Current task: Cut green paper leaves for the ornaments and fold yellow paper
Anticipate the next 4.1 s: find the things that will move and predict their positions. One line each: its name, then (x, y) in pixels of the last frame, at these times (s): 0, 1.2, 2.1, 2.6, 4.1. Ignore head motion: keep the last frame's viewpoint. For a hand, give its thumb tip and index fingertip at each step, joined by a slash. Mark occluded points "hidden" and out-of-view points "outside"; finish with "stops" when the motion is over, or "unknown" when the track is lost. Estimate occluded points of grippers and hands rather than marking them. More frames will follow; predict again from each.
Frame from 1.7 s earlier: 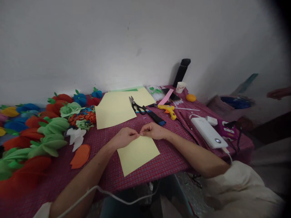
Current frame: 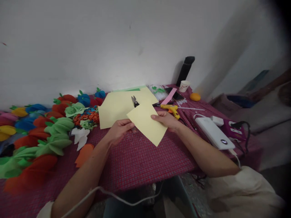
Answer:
small yellow paper square: (148, 124) (148, 127) (149, 146) (145, 148) (144, 145)
left hand: (135, 125)/(138, 124) (133, 124)/(133, 111) (135, 125)/(138, 127) (138, 135)/(138, 141) (131, 133)/(132, 136)
right hand: (152, 117)/(150, 120) (149, 122)/(148, 125) (148, 137)/(150, 141) (147, 136)/(150, 140) (148, 130)/(151, 135)

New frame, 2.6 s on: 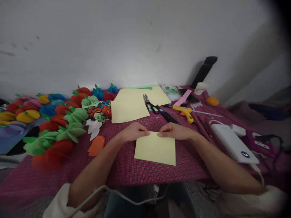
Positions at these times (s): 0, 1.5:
left hand: (150, 134)/(148, 139) (142, 131)/(143, 134)

